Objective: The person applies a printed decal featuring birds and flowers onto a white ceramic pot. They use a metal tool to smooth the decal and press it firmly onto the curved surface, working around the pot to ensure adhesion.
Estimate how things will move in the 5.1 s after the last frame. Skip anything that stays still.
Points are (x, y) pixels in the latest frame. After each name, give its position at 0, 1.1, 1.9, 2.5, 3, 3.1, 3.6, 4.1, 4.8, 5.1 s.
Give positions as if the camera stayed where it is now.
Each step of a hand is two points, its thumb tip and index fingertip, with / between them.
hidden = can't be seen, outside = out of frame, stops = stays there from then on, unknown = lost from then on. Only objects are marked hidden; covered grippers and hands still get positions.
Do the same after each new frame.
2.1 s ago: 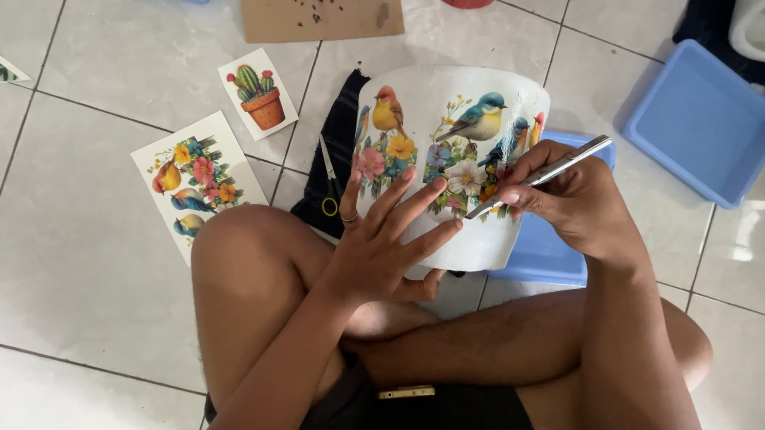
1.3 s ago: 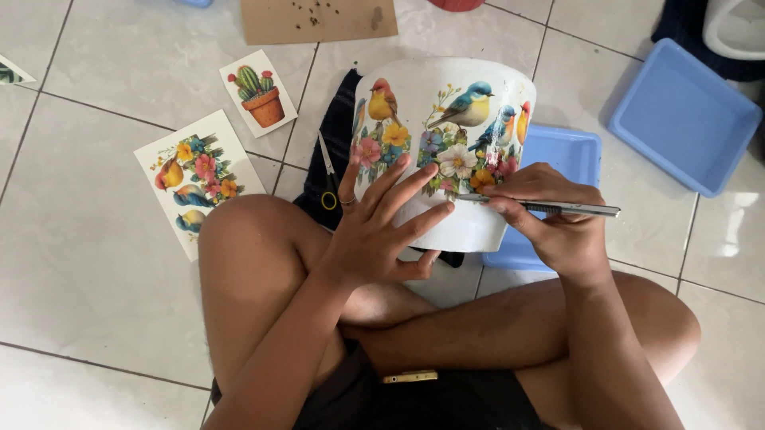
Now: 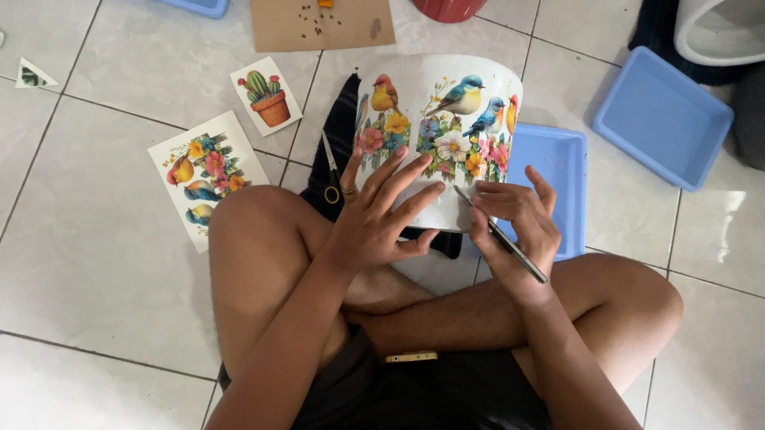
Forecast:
metal craft knife: (501, 235) (517, 220) (512, 212) (564, 207) (573, 196) (574, 194) (557, 186) (559, 183) (507, 210) (506, 213)
left hand: (440, 226)/(446, 185) (439, 225)/(451, 188) (439, 225)/(447, 185) (441, 246)/(450, 240) (458, 86)/(457, 45) (467, 26)/outside outside outside (458, 233)/(454, 173) (461, 237)/(447, 173)
right hand: (471, 208)/(476, 203) (482, 198)/(487, 194) (477, 198)/(482, 193) (547, 181)/(541, 181) (559, 168)/(550, 165) (559, 166)/(546, 170) (543, 162)/(527, 168) (541, 162)/(529, 159) (482, 187)/(482, 180) (481, 189)/(484, 181)

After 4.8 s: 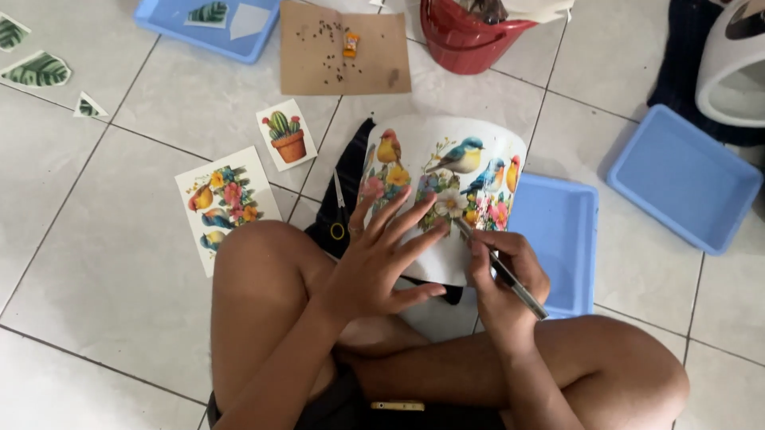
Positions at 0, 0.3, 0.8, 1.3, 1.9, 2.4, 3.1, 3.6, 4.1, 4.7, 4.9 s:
metal craft knife: (501, 268) (500, 270) (479, 280) (468, 285) (479, 287) (490, 284) (471, 291) (470, 292) (472, 299) (495, 271) (493, 270)
right hand: (477, 243)/(477, 236) (476, 244)/(480, 236) (465, 250)/(467, 245) (455, 257)/(461, 253) (460, 261)/(465, 252) (467, 262)/(472, 250) (461, 264)/(468, 257) (460, 265)/(468, 259) (457, 270)/(464, 260) (473, 248)/(476, 242) (473, 248)/(476, 240)

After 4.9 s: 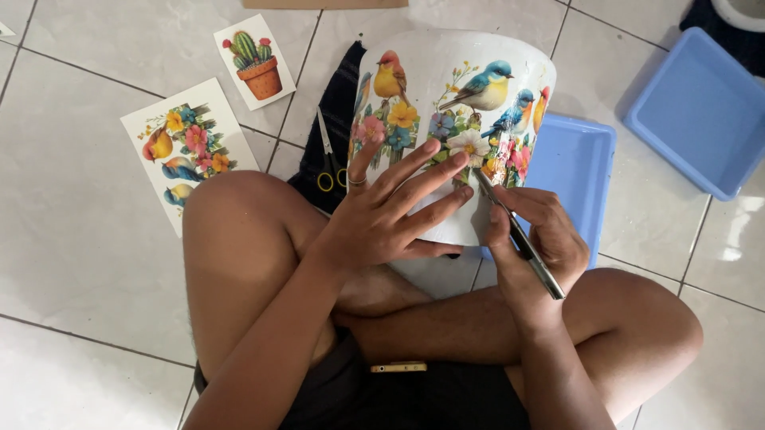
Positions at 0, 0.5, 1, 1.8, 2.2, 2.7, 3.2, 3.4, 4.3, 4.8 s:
metal craft knife: (518, 234) (518, 233) (493, 244) (500, 248) (519, 235) (526, 234) (502, 252) (497, 252) (491, 288) (530, 226)
right hand: (494, 208)/(498, 198) (493, 204)/(498, 195) (480, 211)/(487, 205) (484, 210)/(481, 215) (493, 214)/(496, 209) (497, 216)/(501, 210) (485, 218)/(491, 214) (482, 219)/(488, 217) (474, 250)/(483, 241) (498, 199)/(504, 187)

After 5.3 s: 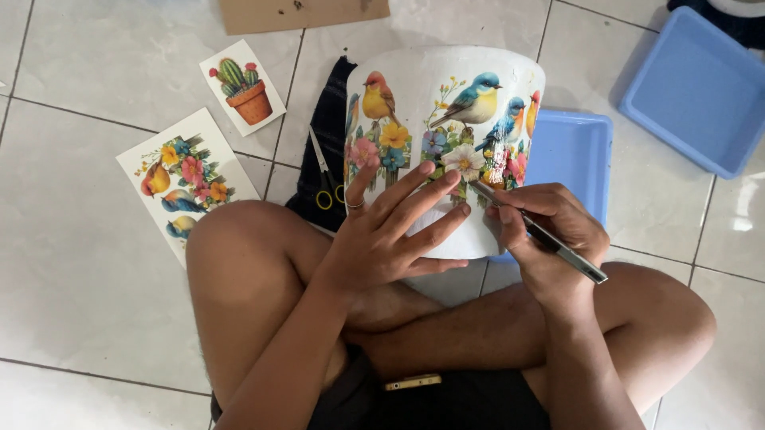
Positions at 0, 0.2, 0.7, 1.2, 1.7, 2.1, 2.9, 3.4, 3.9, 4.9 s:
metal craft knife: (539, 232) (539, 233) (544, 235) (547, 229) (548, 231) (553, 236) (549, 222) (550, 222) (551, 229) (550, 219)

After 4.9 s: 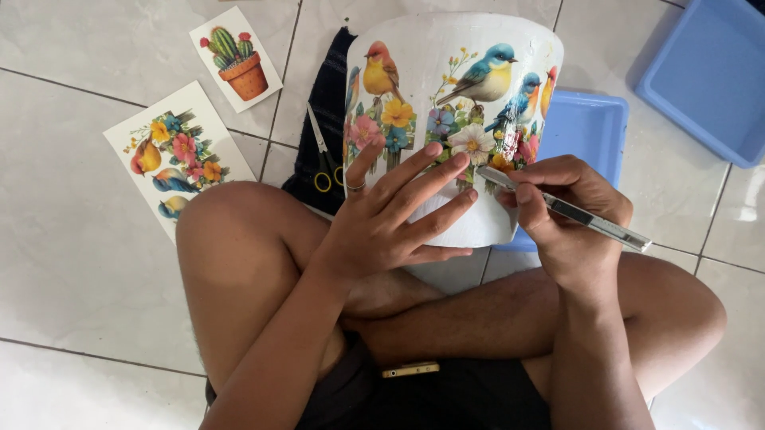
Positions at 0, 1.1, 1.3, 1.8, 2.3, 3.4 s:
white ceramic pot with bird decals: (449, 129) (451, 132) (452, 139) (462, 150) stops
metal craft knife: (563, 208) (612, 238) (628, 244) (652, 254) (645, 218) (629, 209)
left hand: (478, 250)/(473, 195) (480, 239)/(481, 236) (482, 266)/(487, 265) (474, 267)/(507, 270) outside outside
right hand: (521, 184)/(521, 180) (579, 207)/(568, 211) (606, 215)/(587, 217) (631, 228)/(615, 227) (628, 187)/(611, 192) (616, 183)/(590, 180)

